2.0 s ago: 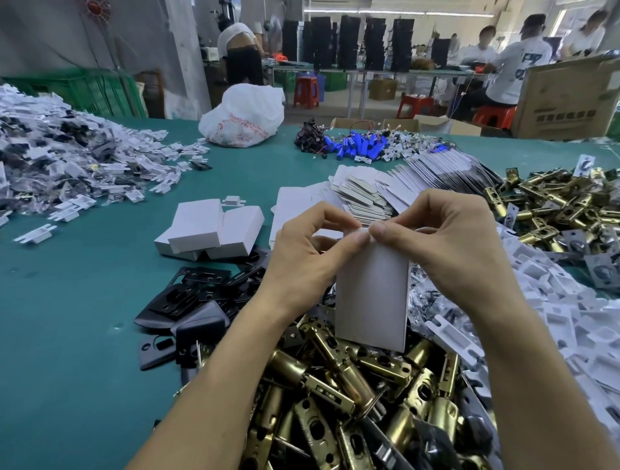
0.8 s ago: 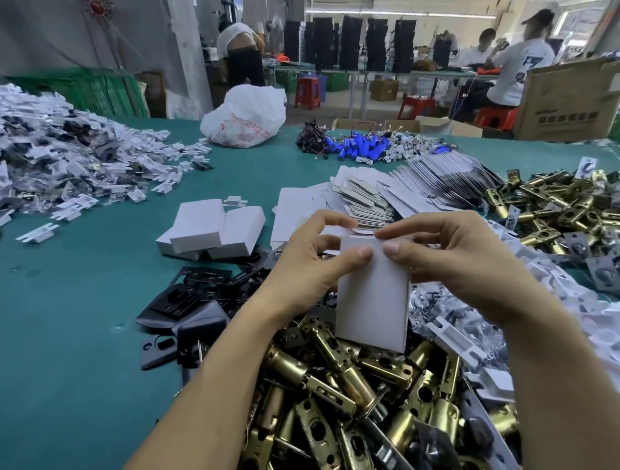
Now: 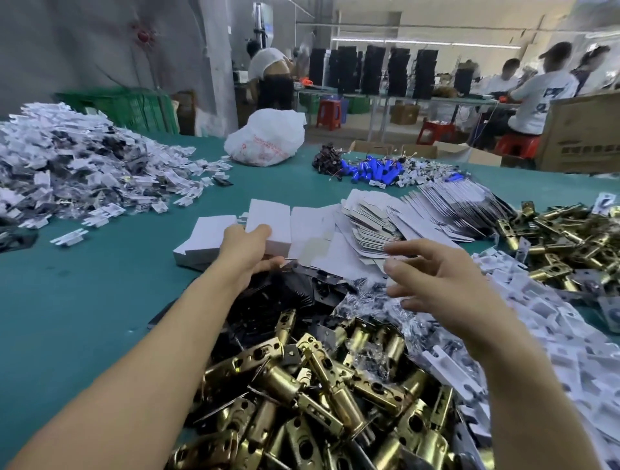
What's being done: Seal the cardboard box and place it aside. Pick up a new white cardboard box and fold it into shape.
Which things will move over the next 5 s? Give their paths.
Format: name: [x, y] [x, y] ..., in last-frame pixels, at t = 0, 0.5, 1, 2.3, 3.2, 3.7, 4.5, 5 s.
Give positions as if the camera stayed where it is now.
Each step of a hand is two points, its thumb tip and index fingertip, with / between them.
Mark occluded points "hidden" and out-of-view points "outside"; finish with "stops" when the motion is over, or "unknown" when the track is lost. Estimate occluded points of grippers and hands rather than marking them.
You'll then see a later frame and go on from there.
sealed white cardboard box: [268, 225] [252, 231] [247, 236] stops
white folding cardboard box: [312, 233] [312, 233] [315, 226] [378, 240] [372, 253] [355, 239] [368, 289] [372, 294]
sealed white cardboard box: [208, 236] [193, 235] stops
left hand: [268, 226]/[264, 229] [232, 231]/[224, 220] [339, 263]/[311, 240] [403, 301]/[319, 178] [384, 301]/[368, 204] [385, 266]/[348, 199] [370, 244]/[366, 225] [378, 246]/[357, 220]
right hand: [384, 259]/[381, 248] [381, 263]/[377, 254] [374, 280]/[370, 272] [368, 248]/[362, 223] [399, 250]/[417, 232] [394, 222]/[392, 195] [391, 238]/[385, 221] [397, 243]/[401, 220]

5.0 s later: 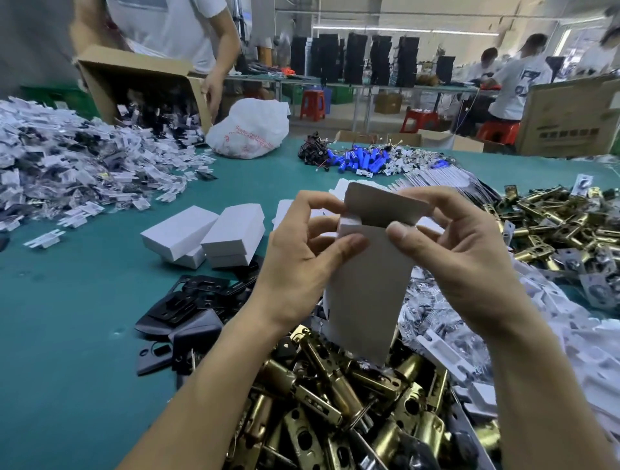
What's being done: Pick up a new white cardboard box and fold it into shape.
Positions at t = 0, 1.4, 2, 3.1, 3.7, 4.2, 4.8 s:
white folding cardboard box: [368, 281] [374, 294] [369, 291] [374, 272] [358, 240] [349, 236] [335, 231]
left hand: [369, 233]/[347, 208] [367, 237]/[364, 202] [359, 237]/[359, 216] [404, 271]/[373, 174] [374, 276]/[346, 179] [363, 257]/[328, 161] [346, 261]/[336, 169]
right hand: [389, 229]/[393, 206] [400, 234]/[386, 218] [387, 232]/[371, 224] [383, 210]/[393, 206] [369, 213]/[378, 180] [350, 229]/[368, 188] [351, 240]/[359, 196]

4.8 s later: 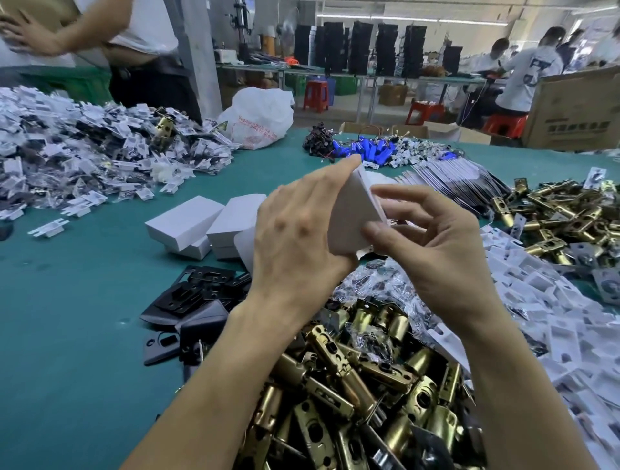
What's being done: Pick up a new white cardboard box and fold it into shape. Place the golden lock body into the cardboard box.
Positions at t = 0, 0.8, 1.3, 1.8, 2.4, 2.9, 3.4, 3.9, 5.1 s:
white folding cardboard box: [347, 221] [290, 201] [355, 223] [394, 241] [381, 238] [330, 218] [321, 214] [343, 242] [335, 219]
golden lock body: [344, 369] [344, 369] [344, 369] [344, 369] [344, 369] [344, 369] [362, 374] [410, 242] hidden
left hand: [357, 252]/[348, 156] [338, 217]/[287, 193] [354, 230]/[331, 212] [342, 251]/[334, 243] [355, 253]/[339, 242] [379, 250]/[328, 196] [350, 246]/[316, 198] [343, 281]/[337, 206] [369, 257]/[325, 197]
right hand: [364, 230]/[374, 185] [327, 288]/[345, 286] [319, 330]/[338, 324] [356, 256]/[373, 278] [375, 271]/[418, 230] [334, 281]/[339, 282] [312, 354]/[326, 326] [437, 212]/[417, 192] [349, 234]/[384, 184]

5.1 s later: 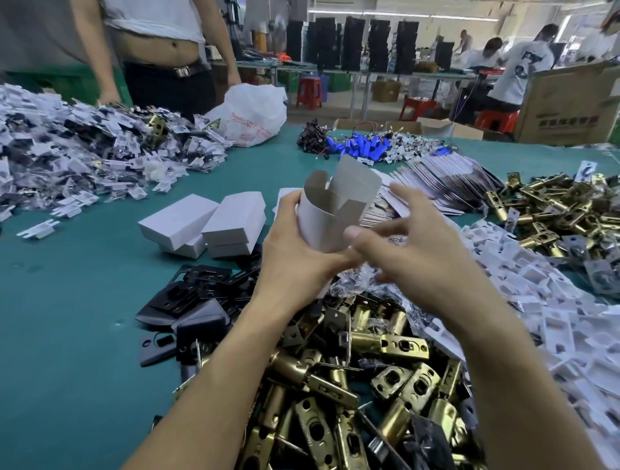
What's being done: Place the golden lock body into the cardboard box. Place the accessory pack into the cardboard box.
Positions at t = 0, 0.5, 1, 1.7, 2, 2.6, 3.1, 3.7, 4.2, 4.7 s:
white folding cardboard box: [331, 215] [367, 216] [346, 233] [337, 219] [342, 229] [348, 235] [362, 243] [357, 244] [357, 233] [384, 227]
white plastic insert: hidden hidden hidden hidden hidden [489, 249] [431, 173] hidden hidden hidden
left hand: [366, 252]/[322, 194] [359, 254]/[333, 218] [373, 276]/[353, 250] [364, 270]/[360, 242] [369, 271]/[359, 254] [369, 292]/[351, 264] [373, 300]/[362, 277] [374, 290]/[365, 271] [374, 289]/[365, 268] [333, 279]/[328, 242]
right hand: [347, 230]/[380, 179] [364, 236]/[388, 216] [410, 236]/[399, 207] [504, 293]/[498, 286] [499, 290]/[482, 274] [503, 244]/[496, 243] [461, 153]/[469, 133] [389, 185]/[375, 186] [375, 210]/[404, 168] [372, 264]/[373, 233]

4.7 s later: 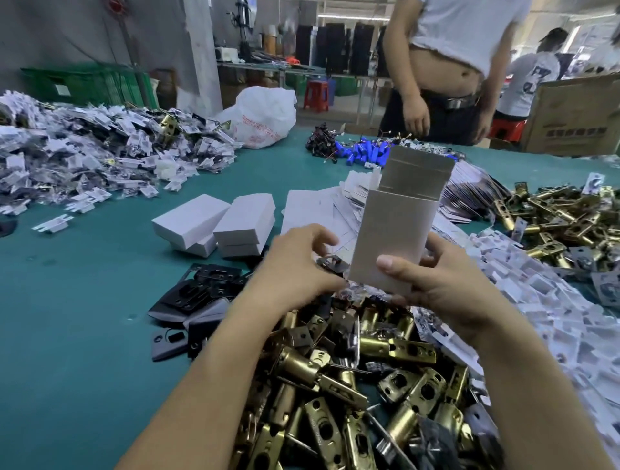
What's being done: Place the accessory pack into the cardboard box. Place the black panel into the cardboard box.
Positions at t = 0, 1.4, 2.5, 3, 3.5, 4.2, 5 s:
white folding cardboard box: [395, 233] [396, 243] [398, 247] [357, 261] [349, 264] [361, 235] [333, 240]
black metal panel: hidden [282, 245] [322, 235] [357, 169] [354, 209] hidden hidden
left hand: [342, 282]/[338, 246] [270, 223]/[274, 219] [321, 227]/[327, 227] [337, 156]/[339, 133] [345, 198]/[347, 190] [377, 208]/[341, 161] [363, 266]/[347, 244]
right hand: [384, 269]/[383, 238] [390, 277]/[390, 243] [391, 280]/[392, 248] [362, 299]/[354, 260] [352, 302]/[345, 269] [366, 274]/[366, 238] [405, 327]/[408, 290]

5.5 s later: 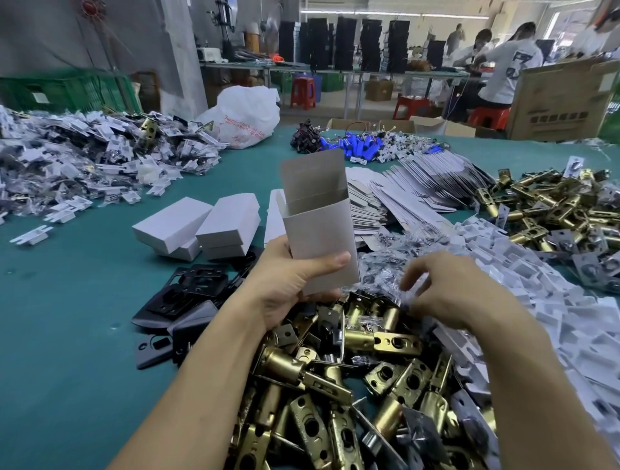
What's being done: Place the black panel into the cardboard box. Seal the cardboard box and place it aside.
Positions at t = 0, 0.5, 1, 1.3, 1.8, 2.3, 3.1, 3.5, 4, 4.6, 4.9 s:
white folding cardboard box: [321, 237] [341, 244] [350, 251] [343, 244] [348, 241] [368, 263] [353, 267] [353, 269] [355, 269] [350, 270] [348, 274]
clear accessory pack of screws: [411, 294] [377, 193] hidden hidden hidden hidden hidden hidden hidden hidden hidden
left hand: [347, 264]/[338, 242] [363, 282]/[354, 257] [370, 280]/[363, 261] [366, 271]/[360, 251] [363, 245]/[362, 229] [381, 264]/[342, 207] [379, 247]/[352, 222] [351, 221]/[347, 212] [366, 236]/[341, 201] [339, 214]/[346, 204] [331, 221]/[346, 222]
right hand: [409, 303]/[396, 287] [390, 188]/[400, 162] [373, 213]/[347, 227] [365, 218]/[349, 203] [368, 226]/[378, 184] [398, 258]/[395, 212] [380, 228]/[396, 190] [375, 223]/[369, 210] [376, 223]/[370, 211] [369, 234]/[364, 215] [360, 252]/[355, 227]

